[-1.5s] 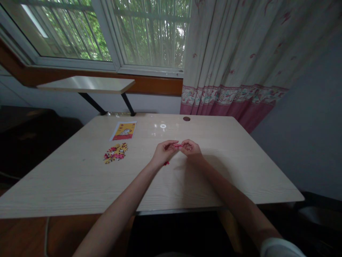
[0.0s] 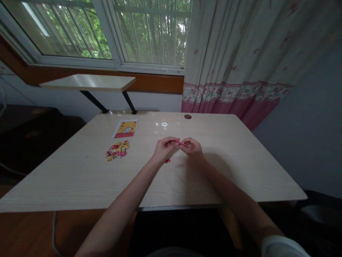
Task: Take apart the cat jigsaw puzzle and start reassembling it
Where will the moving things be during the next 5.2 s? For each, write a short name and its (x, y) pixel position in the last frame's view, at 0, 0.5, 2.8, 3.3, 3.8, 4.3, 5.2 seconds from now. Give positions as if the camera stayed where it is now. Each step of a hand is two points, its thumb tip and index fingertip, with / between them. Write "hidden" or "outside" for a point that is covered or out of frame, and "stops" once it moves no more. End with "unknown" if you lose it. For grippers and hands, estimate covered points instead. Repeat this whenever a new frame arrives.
left hand: (180, 144)/(178, 140) (179, 142)/(179, 140) (115, 148)/(114, 146) (169, 160)/(168, 162) (148, 153)/(149, 154) unknown
right hand: (179, 147)/(182, 144) (181, 143)/(180, 142) (141, 145)/(141, 145) (188, 151)/(186, 152) (197, 147)/(194, 147) (196, 147)/(193, 146) unknown

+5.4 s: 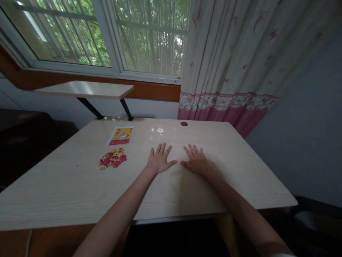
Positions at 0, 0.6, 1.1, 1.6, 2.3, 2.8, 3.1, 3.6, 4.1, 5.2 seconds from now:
pile of jigsaw pieces: (113, 158) (113, 158) (113, 158) (113, 158) (113, 158) (113, 158) (113, 158) (113, 158) (115, 158) (182, 165)

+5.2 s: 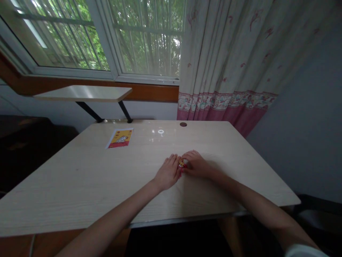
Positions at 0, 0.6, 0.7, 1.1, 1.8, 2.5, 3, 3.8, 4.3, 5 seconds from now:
cat picture reference card: (120, 138) (120, 138) (121, 138) (130, 137) (140, 138) (145, 140) stops
left hand: (181, 169)/(181, 158) (162, 151)/(162, 147) (145, 145)/(140, 143) (146, 149)/(140, 149) (150, 150)/(146, 147) (155, 151)/(152, 149) (157, 152)/(155, 149) (171, 160)/(173, 161) (171, 162)/(173, 163) (171, 161)/(175, 160)
right hand: (181, 171)/(181, 161) (184, 170)/(182, 158) (184, 168)/(182, 157) (185, 165)/(182, 156) (186, 164)/(183, 156) (186, 163)/(182, 157) (187, 163)/(183, 158) (180, 166)/(177, 163) (178, 171)/(177, 168) (180, 163)/(180, 160)

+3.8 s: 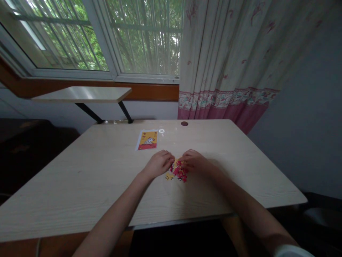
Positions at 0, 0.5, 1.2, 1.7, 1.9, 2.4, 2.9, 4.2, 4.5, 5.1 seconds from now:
pink-red jigsaw piece: hidden hidden (181, 159) (181, 155) (180, 156) (179, 154) (182, 157) (180, 153) stops
left hand: (172, 160)/(174, 161) (173, 162)/(175, 163) (173, 161)/(177, 160) (176, 159)/(178, 158) (177, 160)/(179, 160) (180, 157)/(179, 158) (180, 159)/(182, 156) (177, 156)/(178, 153) stops
right hand: (182, 166)/(179, 163) (180, 172)/(179, 168) (182, 163)/(182, 160) (181, 159)/(180, 156) (182, 157)/(180, 154) (183, 156)/(182, 157) (185, 157)/(186, 160) (183, 156)/(182, 152) stops

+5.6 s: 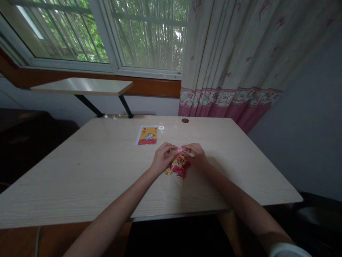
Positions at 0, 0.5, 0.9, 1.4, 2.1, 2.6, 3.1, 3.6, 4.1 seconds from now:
pink-red jigsaw piece: (180, 150) (179, 150) (180, 148) (182, 147) (165, 138) stops
left hand: (177, 152)/(178, 149) (177, 153)/(178, 150) (171, 150)/(172, 145) (164, 150)/(160, 147) (164, 150)/(161, 148) (163, 150)/(160, 147) (164, 150)/(160, 147) (170, 151)/(170, 148) (175, 158)/(178, 158)
right hand: (182, 153)/(181, 149) (181, 153)/(182, 149) (183, 150)/(183, 147) (185, 149)/(184, 147) (166, 140)/(167, 139) (165, 140)/(166, 139) (163, 140)/(165, 139) (172, 140)/(171, 140) (181, 162)/(180, 160)

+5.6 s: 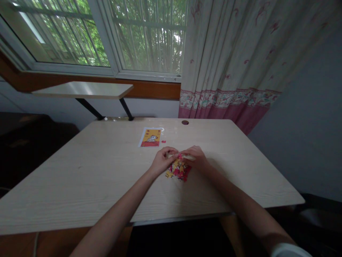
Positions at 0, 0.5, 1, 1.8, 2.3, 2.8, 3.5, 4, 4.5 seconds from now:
pink-red jigsaw piece: (180, 155) (181, 153) (181, 152) (184, 149) (181, 143) (170, 141) stops
left hand: (177, 156)/(177, 154) (179, 157)/(179, 152) (179, 156)/(178, 151) (174, 157)/(176, 154) (171, 155)/(173, 154) (163, 148)/(162, 143) stops
right hand: (181, 160)/(181, 155) (181, 158)/(182, 152) (182, 157)/(182, 151) (185, 154)/(185, 149) (181, 146)/(182, 143) (171, 142)/(172, 140) stops

